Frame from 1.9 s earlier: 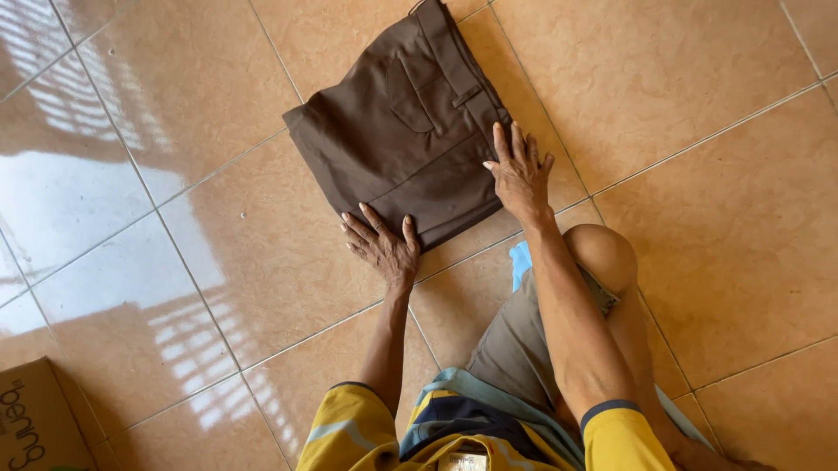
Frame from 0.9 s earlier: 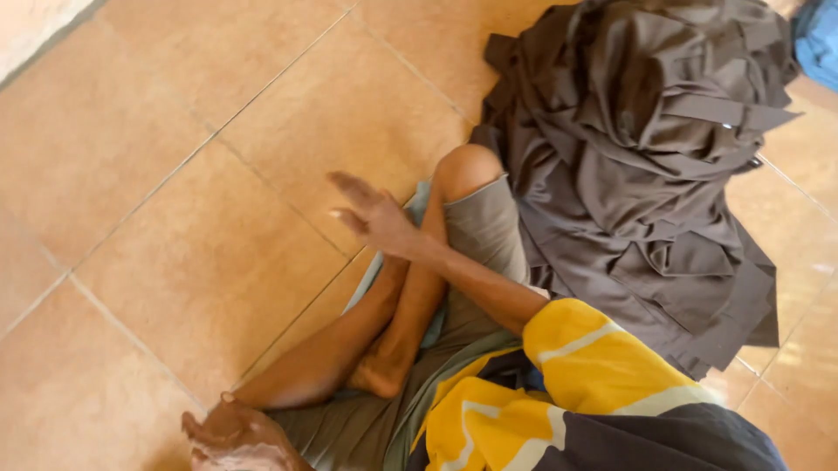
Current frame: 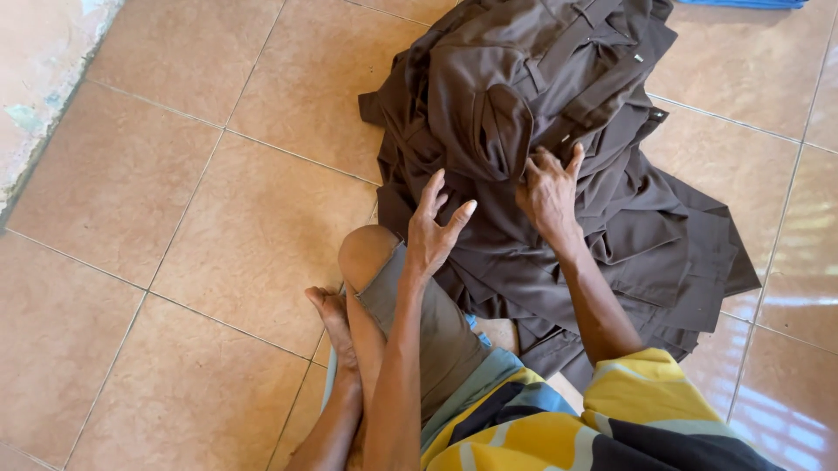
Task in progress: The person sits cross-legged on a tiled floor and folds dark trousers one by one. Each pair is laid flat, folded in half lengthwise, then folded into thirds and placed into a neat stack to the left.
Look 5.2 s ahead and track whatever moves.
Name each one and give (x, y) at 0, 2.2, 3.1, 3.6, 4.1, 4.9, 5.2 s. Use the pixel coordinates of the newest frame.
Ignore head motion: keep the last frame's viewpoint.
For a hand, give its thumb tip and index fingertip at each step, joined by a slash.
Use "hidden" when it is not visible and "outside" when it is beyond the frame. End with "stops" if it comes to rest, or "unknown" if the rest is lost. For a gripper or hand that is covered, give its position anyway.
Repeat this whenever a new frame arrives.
dark brown trousers: (524, 85) outside (185, 375) (172, 438) (208, 403) (221, 390) (209, 403)
left hand: (475, 206)/(440, 171) outside outside/(161, 470) (227, 452)/outside (239, 441)/(236, 443) (264, 389)/(231, 397) (288, 380)/(248, 389)
right hand: (520, 179)/(522, 171) (173, 466)/(214, 421) (279, 356)/(298, 335) (265, 420)/(262, 395) (297, 341)/(303, 324) (271, 288)/(273, 290) (266, 292)/(292, 336)

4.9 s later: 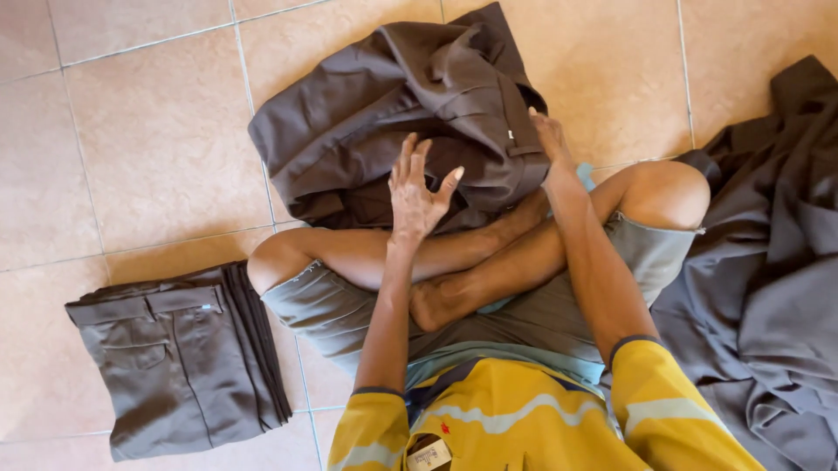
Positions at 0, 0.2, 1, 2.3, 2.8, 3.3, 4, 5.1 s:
dark brown trousers: (406, 124) (399, 125) (402, 126) (400, 120) (389, 124) (375, 127) (416, 123) (448, 107)
left hand: (462, 174)/(432, 146) (448, 181)/(415, 149) (455, 195)/(434, 155) (491, 131)/(494, 103) (405, 123)/(395, 111) (253, 168)/(252, 173) (245, 185)/(249, 190) (243, 193)/(236, 195)
right hand: (529, 105)/(517, 107) (548, 108)/(489, 157) (475, 195)/(458, 177) (511, 160)/(512, 149) (506, 164)/(523, 138) (441, 183)/(437, 174) (468, 187)/(484, 157) (557, 101)/(544, 91)

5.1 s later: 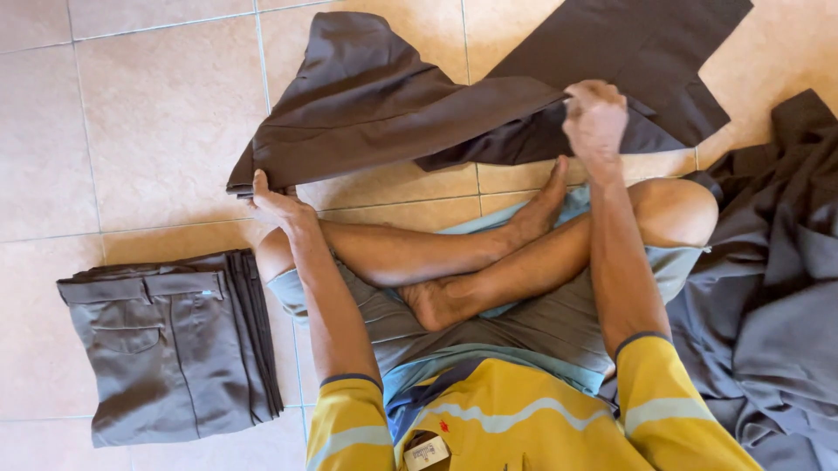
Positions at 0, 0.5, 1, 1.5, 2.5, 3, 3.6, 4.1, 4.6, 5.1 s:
dark brown trousers: (471, 105) (452, 110) (461, 129) (451, 104) (450, 141) (452, 133) (457, 100) (464, 108) (466, 97) (379, 113)
left hand: (259, 174)/(250, 177) (246, 177)/(239, 181) (245, 121)/(238, 128) (224, 143)/(210, 143) (238, 179)/(232, 179) (239, 178)/(229, 186) (174, 37)/(149, 43) (256, 166)/(226, 165) (429, 130)/(437, 114) (244, 132)/(245, 108)
right hand: (577, 108)/(565, 98) (627, 101)/(620, 92) (651, 83)/(645, 78) (649, 114)/(630, 102) (595, 165)/(601, 156) (551, 165)/(541, 158) (621, 97)/(610, 88) (484, 150)/(482, 155) (501, 132)/(500, 133) (504, 160)/(500, 153)

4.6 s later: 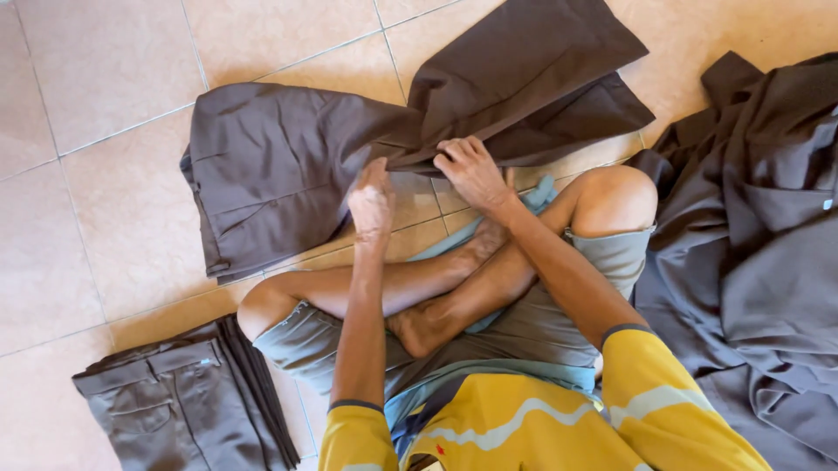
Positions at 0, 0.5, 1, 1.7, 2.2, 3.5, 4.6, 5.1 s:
dark brown trousers: (406, 137) (331, 169) (337, 181) (346, 193) (321, 189) (354, 146) (359, 153) (361, 156)
left hand: (382, 172)/(385, 157) (212, 215)/(208, 194) (227, 257)/(224, 241) (224, 261)/(218, 243) (237, 241)/(238, 223) (332, 218)/(322, 204) (291, 213)/(269, 208) (297, 213)/(268, 207)
right hand: (444, 162)/(443, 163) (462, 182)/(457, 176) (460, 204)/(455, 187) (489, 221)/(484, 218) (528, 107)/(503, 101) (510, 120)/(524, 118) (517, 135)/(525, 134) (519, 132)/(525, 132)

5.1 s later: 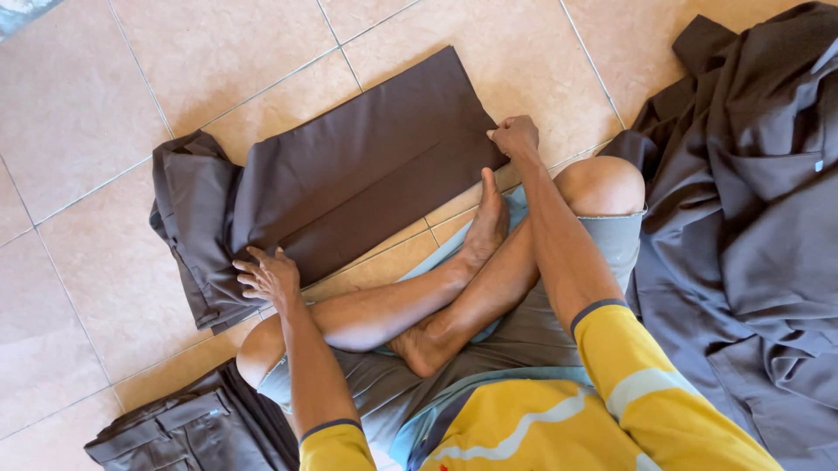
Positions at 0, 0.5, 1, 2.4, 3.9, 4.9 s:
dark brown trousers: (334, 183) (333, 182) (330, 178) (346, 171) (371, 151) (359, 156)
left hand: (279, 250)/(249, 249) (291, 248)/(250, 249) (290, 248)/(257, 241) (342, 234)/(307, 214) (345, 235)/(311, 214) (383, 191)/(370, 192)
right hand: (490, 133)/(496, 131) (476, 129)/(472, 112) (477, 115)/(483, 114) (512, 114)/(511, 107) (471, 126)/(473, 118) (505, 98)/(525, 94)

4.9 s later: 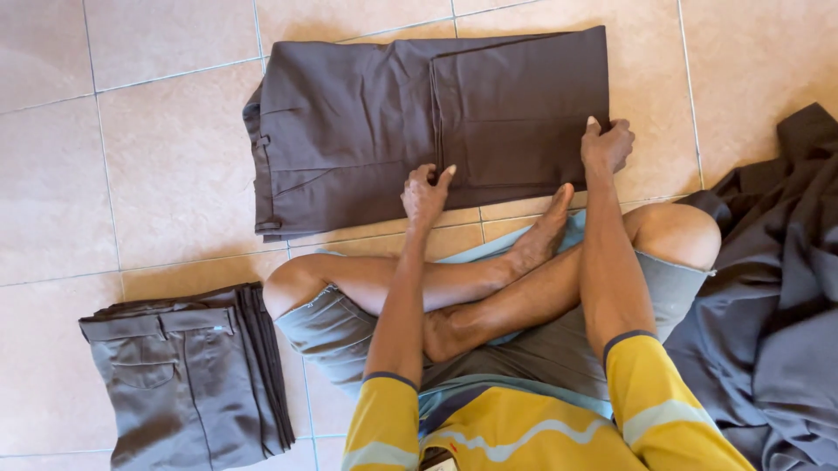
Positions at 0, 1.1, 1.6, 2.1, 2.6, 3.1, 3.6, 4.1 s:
dark brown trousers: (432, 131) (439, 139) (393, 133) (426, 145) (461, 134) (466, 138) (460, 138) (455, 137)
left hand: (446, 171)/(431, 168) (459, 193)/(446, 175) (459, 211)/(462, 204) (488, 213)/(498, 214) (393, 148)/(378, 152) (410, 111)/(412, 132) (340, 87)/(307, 83) (423, 176)/(416, 168)
right hand: (591, 122)/(612, 124) (623, 102)/(640, 117) (365, 123)/(363, 116) (514, 156)/(530, 150) (466, 181)/(496, 146) stops

